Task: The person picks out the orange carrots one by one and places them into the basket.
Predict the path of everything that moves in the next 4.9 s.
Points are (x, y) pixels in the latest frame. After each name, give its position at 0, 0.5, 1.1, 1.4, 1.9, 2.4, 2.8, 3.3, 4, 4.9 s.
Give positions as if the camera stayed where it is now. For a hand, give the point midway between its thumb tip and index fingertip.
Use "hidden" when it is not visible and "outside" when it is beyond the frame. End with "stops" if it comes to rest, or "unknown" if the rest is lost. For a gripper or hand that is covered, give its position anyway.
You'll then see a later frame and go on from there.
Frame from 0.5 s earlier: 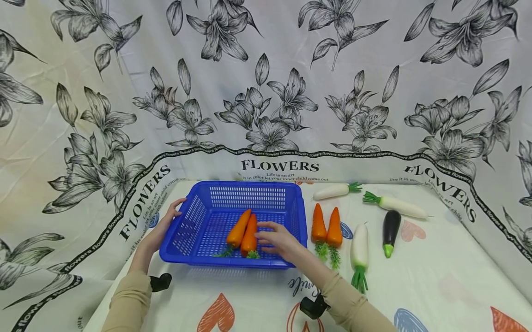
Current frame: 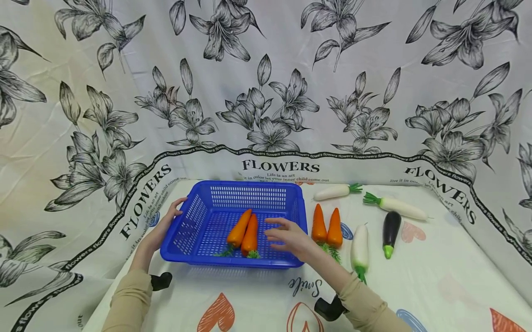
right hand: (260, 227) (272, 225) (289, 221) (302, 214) (322, 206) (336, 212) (337, 220) (337, 225) (330, 229) (327, 231)

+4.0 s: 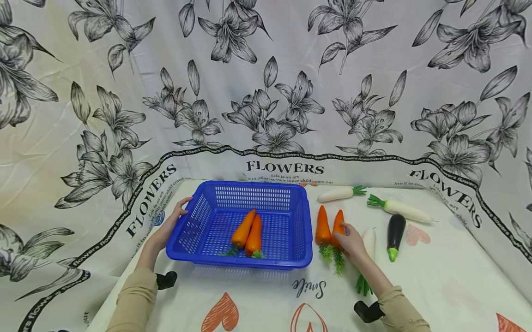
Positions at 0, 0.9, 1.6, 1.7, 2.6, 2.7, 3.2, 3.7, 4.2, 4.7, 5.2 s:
orange carrot: (338, 231) (339, 230) (338, 229) (338, 230) (338, 231) (338, 231) (338, 230) (340, 226) (342, 221) (338, 217) (332, 215)
right hand: (334, 231) (332, 232) (331, 232) (331, 232) (331, 232) (331, 232) (333, 231) (335, 227) (338, 222) (335, 217) (328, 215)

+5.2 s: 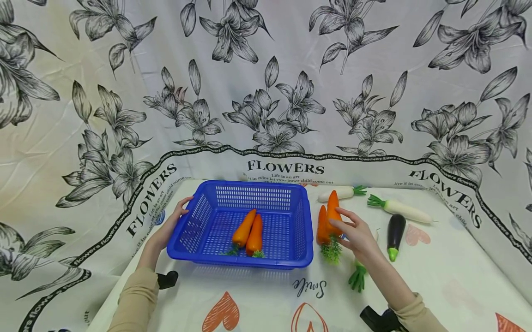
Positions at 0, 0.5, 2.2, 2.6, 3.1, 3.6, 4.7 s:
orange carrot: (333, 215) (325, 213) (296, 210) (287, 209) (277, 208) (273, 210) (264, 221)
right hand: (329, 215) (320, 213) (292, 210) (281, 211) (273, 209) (269, 211) (258, 220)

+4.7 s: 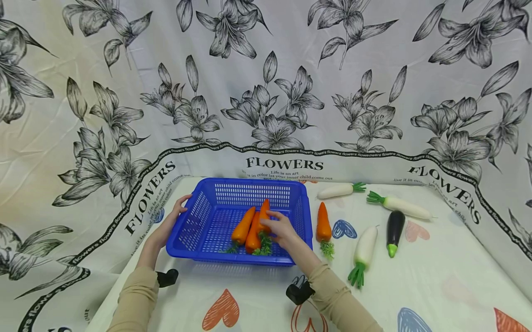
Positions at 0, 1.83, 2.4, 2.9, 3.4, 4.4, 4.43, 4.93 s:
right hand: (258, 218) (255, 234) (254, 235) (255, 233) (255, 232) (256, 230) (256, 229) (258, 225)

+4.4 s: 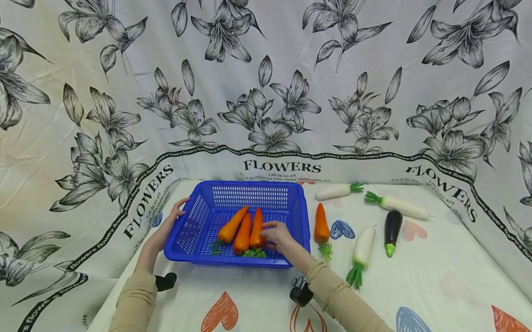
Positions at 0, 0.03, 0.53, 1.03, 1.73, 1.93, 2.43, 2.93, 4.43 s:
right hand: (255, 232) (255, 232) (256, 228) (259, 224) (262, 224) (262, 224) (274, 224) (290, 219) (325, 211)

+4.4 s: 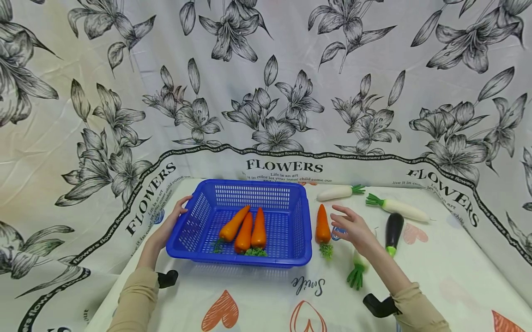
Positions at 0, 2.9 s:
right hand: (328, 211) (315, 229)

